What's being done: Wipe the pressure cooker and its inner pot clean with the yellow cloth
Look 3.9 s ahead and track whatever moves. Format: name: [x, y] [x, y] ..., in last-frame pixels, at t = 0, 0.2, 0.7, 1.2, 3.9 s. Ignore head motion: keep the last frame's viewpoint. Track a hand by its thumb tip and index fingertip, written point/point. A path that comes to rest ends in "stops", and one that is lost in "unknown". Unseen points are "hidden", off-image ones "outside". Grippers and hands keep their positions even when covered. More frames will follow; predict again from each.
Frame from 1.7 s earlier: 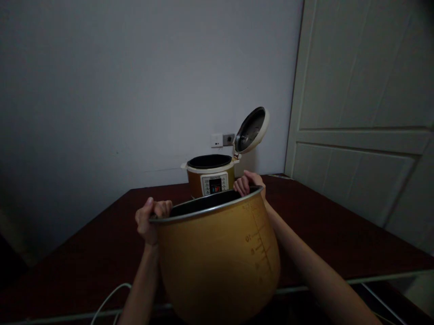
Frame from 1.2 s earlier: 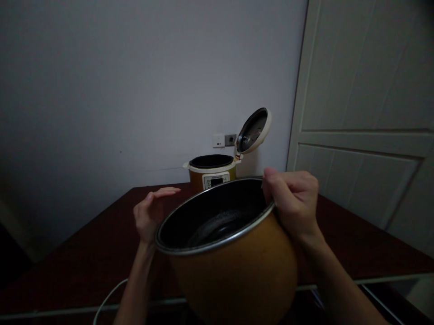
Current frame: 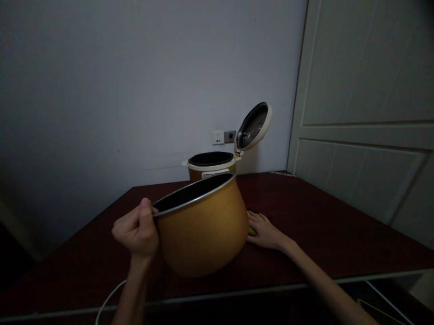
gold inner pot: [201, 226] [202, 225] [211, 221] [207, 213] hidden
yellow cloth: [252, 229] [250, 218] [246, 187] [211, 225] [253, 179]
left hand: [147, 201]/[157, 217] [147, 202]/[158, 217] [160, 199]/[167, 219] [162, 202]/[172, 221] unknown
right hand: [245, 232]/[239, 216] [249, 224]/[243, 219] [244, 184]/[237, 181] [210, 253]/[195, 238] [251, 178]/[245, 181]

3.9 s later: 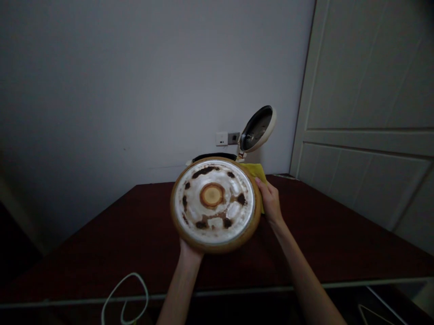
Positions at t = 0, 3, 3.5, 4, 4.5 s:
gold inner pot: hidden [211, 201] [217, 206] [223, 211] [225, 209]
yellow cloth: [257, 181] [261, 197] [202, 217] [180, 195] [227, 163]
right hand: [256, 180]/[249, 183] [258, 206]/[260, 188] [195, 244]/[185, 236] [182, 202]/[179, 197] [222, 160]/[223, 167]

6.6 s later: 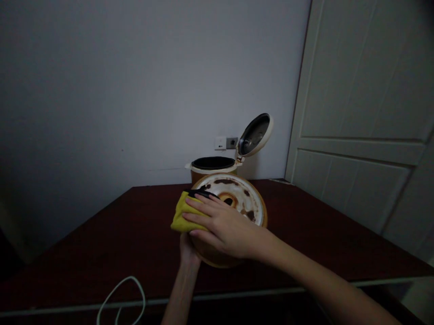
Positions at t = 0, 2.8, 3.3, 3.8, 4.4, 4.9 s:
gold inner pot: hidden [228, 221] [240, 222] [233, 223] [229, 220] [227, 223]
yellow cloth: [191, 212] [285, 233] stops
right hand: [193, 235]/[182, 216] [261, 188]/[248, 198] [284, 202]/[261, 187] [275, 238]/[257, 195] [261, 238]/[251, 201] [259, 238]/[248, 203]

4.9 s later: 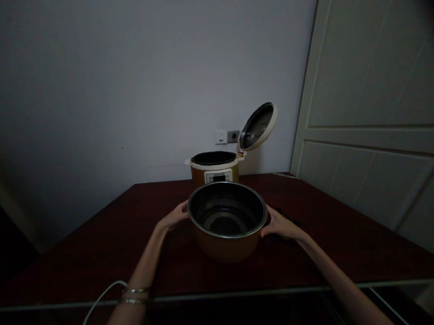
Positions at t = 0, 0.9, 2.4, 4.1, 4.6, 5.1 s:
gold inner pot: [227, 221] [226, 225] [237, 234] [233, 230] [230, 227] [233, 229]
yellow cloth: [289, 234] [289, 234] [193, 192] [206, 185] [233, 228] [199, 199]
left hand: [198, 215]/[201, 201] [197, 222]/[201, 201] [207, 234]/[216, 238] [203, 224]/[207, 236] [207, 224]/[211, 221] [202, 223]/[184, 214]
right hand: [260, 237]/[249, 200] [259, 241]/[246, 204] [211, 209]/[187, 199] [216, 196]/[203, 194] [232, 237]/[229, 249] [197, 199]/[195, 201]

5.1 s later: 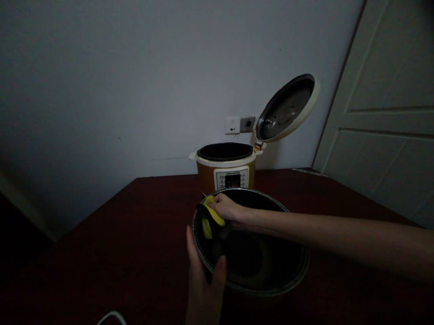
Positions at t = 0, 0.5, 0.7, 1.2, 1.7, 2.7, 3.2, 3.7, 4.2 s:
gold inner pot: [251, 244] [249, 244] [248, 244] [246, 242] [243, 240] [245, 243] [244, 241] [244, 240] [242, 234]
yellow cloth: [210, 217] [210, 221] [219, 249] [208, 206] [281, 255] [333, 234] [350, 253] stops
left hand: [215, 248]/[189, 229] [215, 250]/[189, 226] [220, 257]/[187, 228] stops
right hand: [204, 205]/[202, 208] [200, 216]/[201, 209] [203, 252]/[201, 240] [205, 203]/[201, 197] [264, 238]/[261, 229] [318, 226]/[305, 219] [301, 212]/[286, 210] [292, 223]/[277, 213] [314, 199]/[288, 189]

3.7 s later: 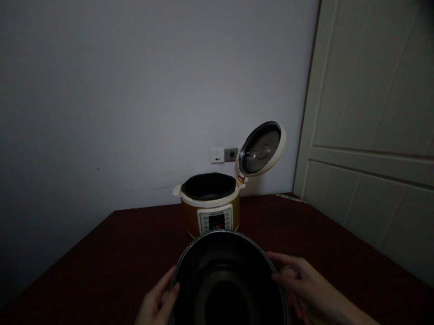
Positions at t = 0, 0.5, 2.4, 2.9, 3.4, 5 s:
gold inner pot: [229, 287] [224, 284] [205, 167] [206, 175] [207, 178] [210, 188]
left hand: [183, 281]/[182, 267] [162, 272]/[163, 253] [177, 155]/[175, 152] [180, 161]/[177, 159] [184, 165]/[180, 163] [185, 187]/[184, 189]
right hand: [268, 274]/[258, 255] [277, 259]/[263, 235] [226, 141]/[226, 145] [228, 153]/[229, 154] [229, 160]/[230, 160] [228, 181]/[231, 179]

